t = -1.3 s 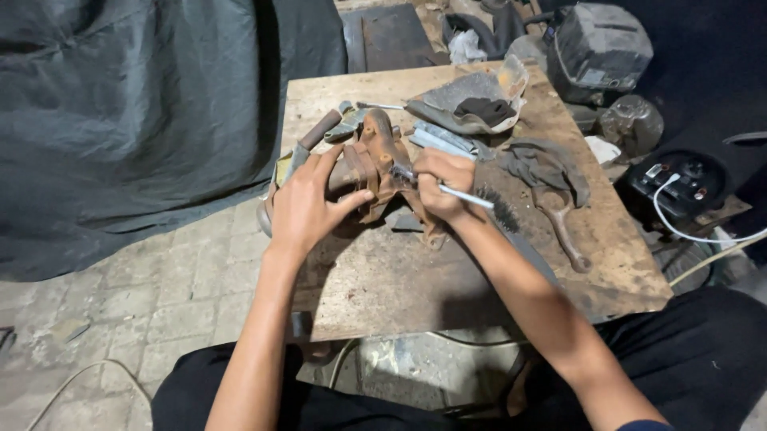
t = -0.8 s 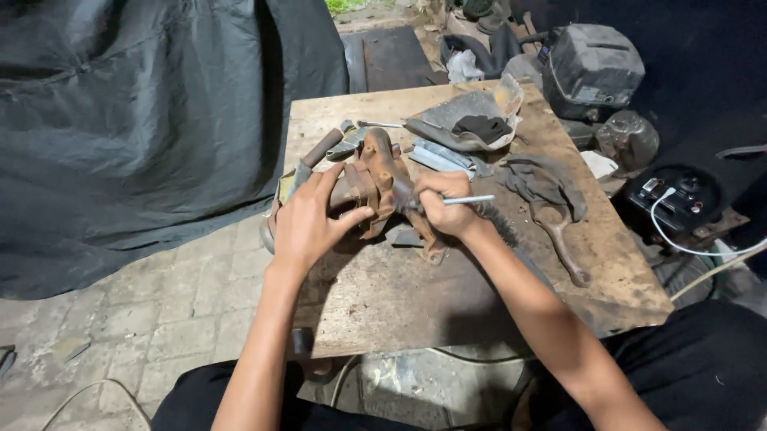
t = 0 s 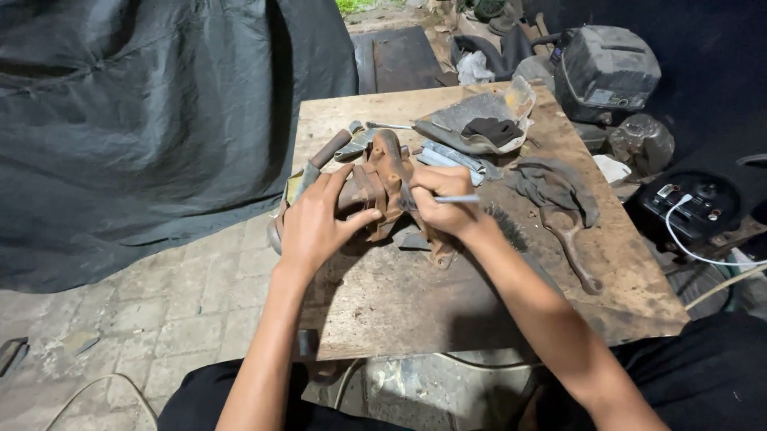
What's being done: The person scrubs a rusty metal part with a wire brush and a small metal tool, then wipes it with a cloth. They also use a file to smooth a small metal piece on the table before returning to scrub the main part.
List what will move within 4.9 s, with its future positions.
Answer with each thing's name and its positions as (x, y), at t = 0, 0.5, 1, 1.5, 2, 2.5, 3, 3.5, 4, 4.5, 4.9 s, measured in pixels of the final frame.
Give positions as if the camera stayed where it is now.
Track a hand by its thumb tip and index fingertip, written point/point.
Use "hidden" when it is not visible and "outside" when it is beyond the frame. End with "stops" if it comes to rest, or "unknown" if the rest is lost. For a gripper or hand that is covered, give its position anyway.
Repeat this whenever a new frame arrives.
small wire brush with thin gray handle: (440, 199) (438, 208) (450, 210) (438, 218) (442, 202) (443, 215) (443, 224) (450, 233) (462, 222) (459, 214) (450, 220)
right hand: (419, 179)/(411, 198) (419, 180)/(414, 201) (433, 187)/(426, 209) (422, 191)/(415, 213) (425, 170)/(418, 195) (428, 185)/(415, 204) (424, 194)/(414, 217) (432, 205)/(419, 219) (444, 206)/(439, 199) (428, 211)/(432, 198) (425, 215)/(424, 207)

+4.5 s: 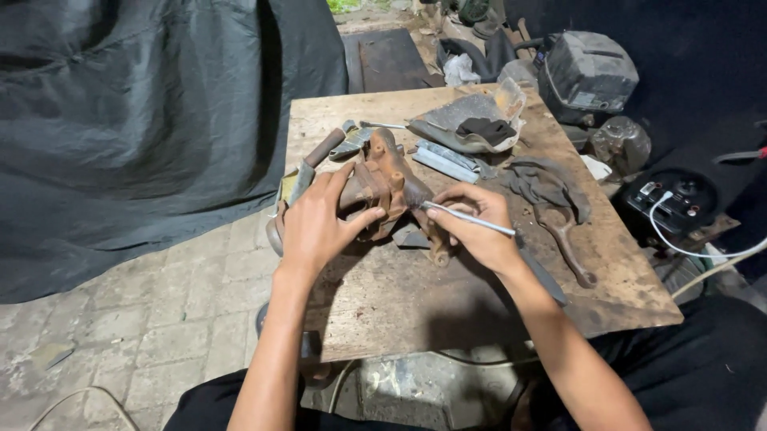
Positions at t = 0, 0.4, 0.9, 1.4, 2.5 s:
small wire brush with thin gray handle: (463, 217) (456, 221) (447, 210) (448, 218) (439, 180)
right hand: (433, 214)/(436, 201) (431, 217)/(430, 209) (425, 196)/(419, 207) (427, 201)/(425, 216) (409, 175)/(419, 196)

